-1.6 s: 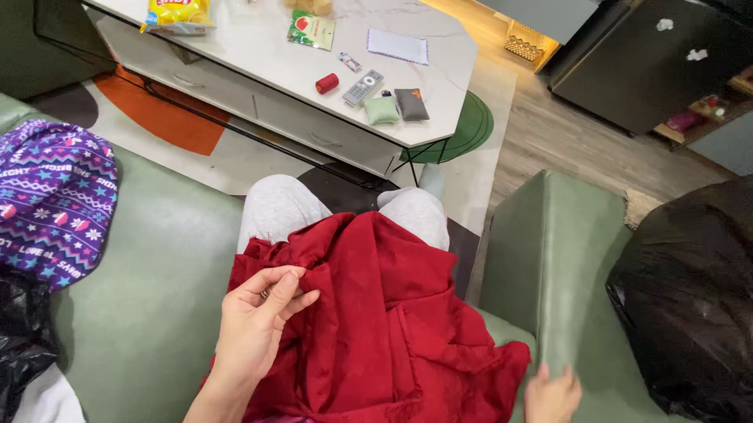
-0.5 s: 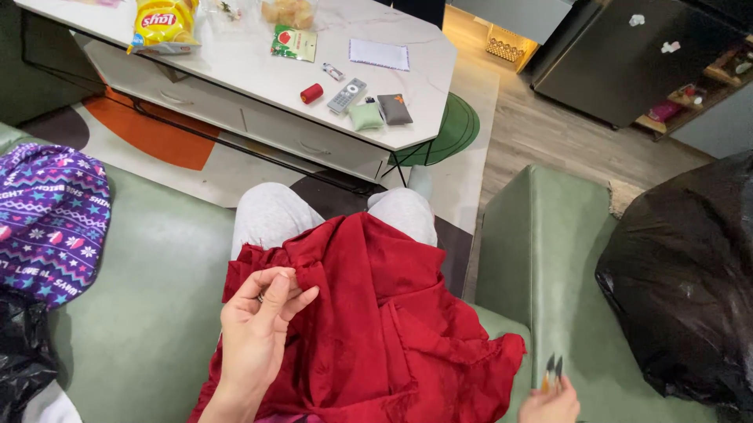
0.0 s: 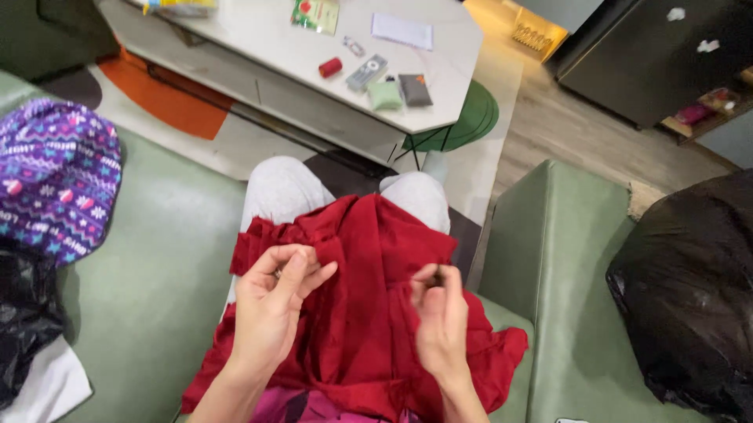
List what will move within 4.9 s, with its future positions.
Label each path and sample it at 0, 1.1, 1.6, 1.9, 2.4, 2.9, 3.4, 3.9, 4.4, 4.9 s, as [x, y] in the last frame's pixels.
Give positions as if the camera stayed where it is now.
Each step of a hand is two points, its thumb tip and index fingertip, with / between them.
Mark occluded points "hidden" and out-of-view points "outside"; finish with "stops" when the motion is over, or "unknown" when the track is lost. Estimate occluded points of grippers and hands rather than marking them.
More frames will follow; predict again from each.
small thread snips with black blades: [437, 277] [363, 286] [352, 271] [351, 270] [370, 283] [556, 385] hidden hidden hidden hidden
red fabric garment: [359, 305] [359, 305] [359, 305] [359, 305] [359, 305] [359, 305] [359, 305] [359, 305] [369, 308] [375, 306]
left hand: [301, 259]/[307, 256] [319, 272]/[326, 266] [314, 268]/[321, 264] [314, 268]/[322, 266] [325, 274]/[333, 266] [323, 265]/[322, 239] [335, 273]/[321, 232] [347, 287]/[327, 230] [315, 275]/[308, 230] [287, 245]/[285, 223]
right hand: [433, 289]/[417, 284] [327, 280]/[338, 249] [339, 266]/[360, 276] [338, 265]/[360, 278] [340, 278]/[341, 272] [546, 348]/[536, 362] [520, 353]/[526, 356] [344, 280]/[357, 263] [345, 302]/[356, 303] [449, 196]/[447, 193]

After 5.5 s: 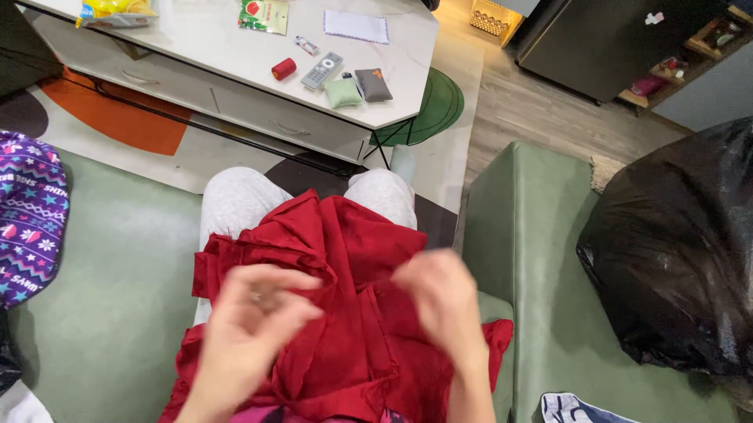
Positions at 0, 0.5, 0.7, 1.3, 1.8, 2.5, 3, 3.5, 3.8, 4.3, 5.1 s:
left hand: [303, 312]/[294, 297] [357, 351]/[362, 327] [353, 332]/[363, 329] [352, 308]/[367, 290] [374, 300]/[386, 284] [441, 286]/[430, 264] [420, 291]/[425, 299] [363, 277]/[368, 287] [311, 247]/[321, 257] [292, 234]/[304, 236] [303, 242]/[316, 246]
right hand: [417, 275]/[399, 278] [433, 289]/[427, 290] [432, 263]/[431, 263] [457, 252]/[452, 259] [416, 250]/[415, 252] [452, 268]/[443, 274] [484, 255]/[476, 254] [497, 252]/[487, 252] [502, 258]/[494, 256] [511, 264]/[506, 263] [480, 278]/[478, 275]

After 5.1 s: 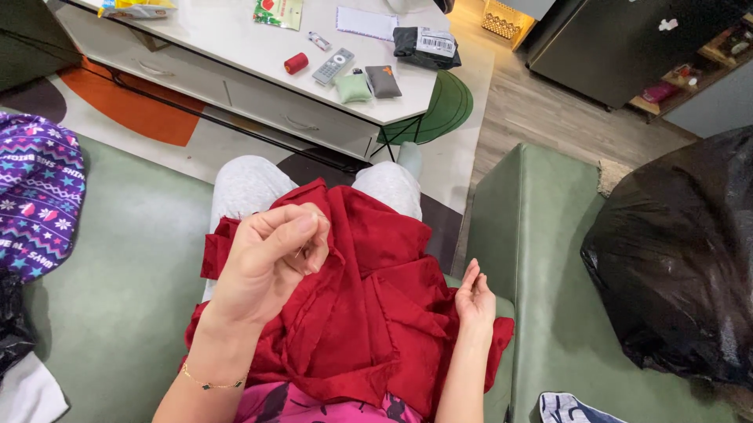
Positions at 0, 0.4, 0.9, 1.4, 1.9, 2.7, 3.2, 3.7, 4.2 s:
sewing needle with red thread: hidden hidden hidden [371, 296] [373, 286] [366, 271] [378, 281] [398, 286] [393, 282]
left hand: [311, 221]/[324, 226] [316, 228]/[326, 239] [386, 315]/[380, 324] [376, 310]/[367, 322] [368, 286]/[365, 296] [361, 278]/[343, 256] [375, 289]/[369, 256] [394, 297]/[392, 273] [390, 296]/[388, 280]
right hand: [483, 275]/[481, 272] [482, 277]/[473, 273] [370, 358]/[408, 251] [370, 319]/[378, 294] [404, 292]/[411, 286] [484, 403]/[481, 399] unknown

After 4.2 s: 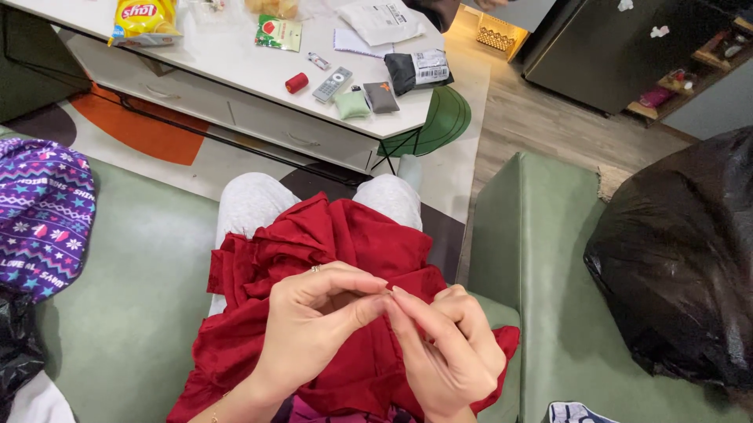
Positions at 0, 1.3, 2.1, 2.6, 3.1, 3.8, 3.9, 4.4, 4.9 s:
sewing needle with red thread: [388, 291] [387, 296] [388, 298] [387, 297] [387, 297] [396, 299] [400, 303] [392, 306] [389, 307]
left hand: [386, 305]/[383, 289] [391, 311]/[389, 300] [391, 310]/[389, 304] [390, 309]/[388, 303] [391, 310]/[388, 303] [391, 307]/[391, 302] [393, 309]/[393, 302] [393, 322]/[390, 314] [392, 325]/[391, 315]
right hand: [391, 297]/[402, 291] [386, 295]/[394, 302] [387, 298]/[395, 304] [385, 297]/[394, 304] [385, 299]/[394, 306] [379, 301]/[403, 292] [374, 308]/[409, 286] [401, 294]/[390, 296] [397, 297]/[388, 303]

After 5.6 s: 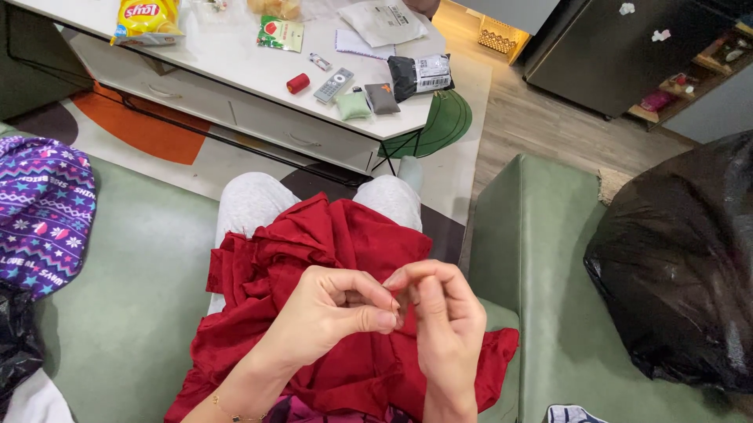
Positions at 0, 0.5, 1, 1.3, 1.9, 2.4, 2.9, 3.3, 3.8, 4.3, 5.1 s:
sewing needle with red thread: [398, 309] [372, 263] [314, 178] [336, 179] [360, 213] [364, 214] [352, 185] [335, 168] [329, 163] [288, 140] [238, 114]
left hand: [393, 319]/[390, 309] [367, 264]/[363, 269] [292, 168]/[293, 184] [322, 168]/[317, 184] [359, 212]/[352, 219] [357, 210]/[353, 217] [344, 185]/[339, 193] [327, 166]/[320, 179] [322, 162]/[319, 171] [284, 145]/[281, 155] [233, 112]/[210, 120]
right hand: [430, 281]/[406, 271] [405, 260]/[392, 268] [449, 238]/[452, 251] [445, 241]/[437, 251] [360, 225]/[361, 206] [400, 228]/[399, 237] [467, 241]/[462, 246] [513, 232]/[505, 237] [506, 235]/[502, 240] [511, 222]/[509, 230] [524, 245]/[521, 249]

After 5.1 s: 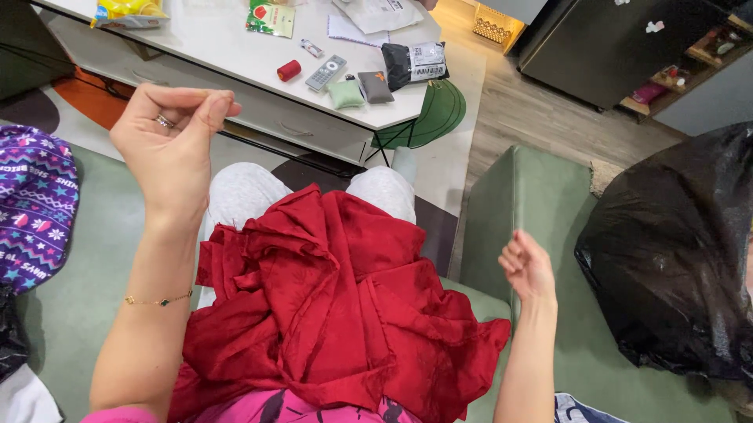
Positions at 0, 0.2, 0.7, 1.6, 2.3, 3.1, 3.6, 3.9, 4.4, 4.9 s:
sewing needle with red thread: [229, 95] [218, 93] [316, 157] [348, 246] [355, 228] [362, 222] [356, 225] [373, 240] [396, 259] [389, 265]
left hand: [224, 94]/[199, 102] [213, 90]/[189, 99] [310, 160]/[294, 160] [342, 254]/[333, 249] [352, 233]/[343, 230] [374, 239]/[330, 163] [367, 237]/[332, 175] [370, 241]/[361, 188] [386, 260]/[381, 202] [382, 260]/[387, 266]
right hand: [518, 233]/[515, 238] [516, 272]/[513, 274] [441, 280]/[439, 276] [348, 284]/[350, 291] [366, 303]/[371, 307] [431, 286]/[427, 288] [428, 271]/[427, 279] [437, 265]/[436, 276] [470, 259]/[468, 271] [485, 254]/[483, 269]

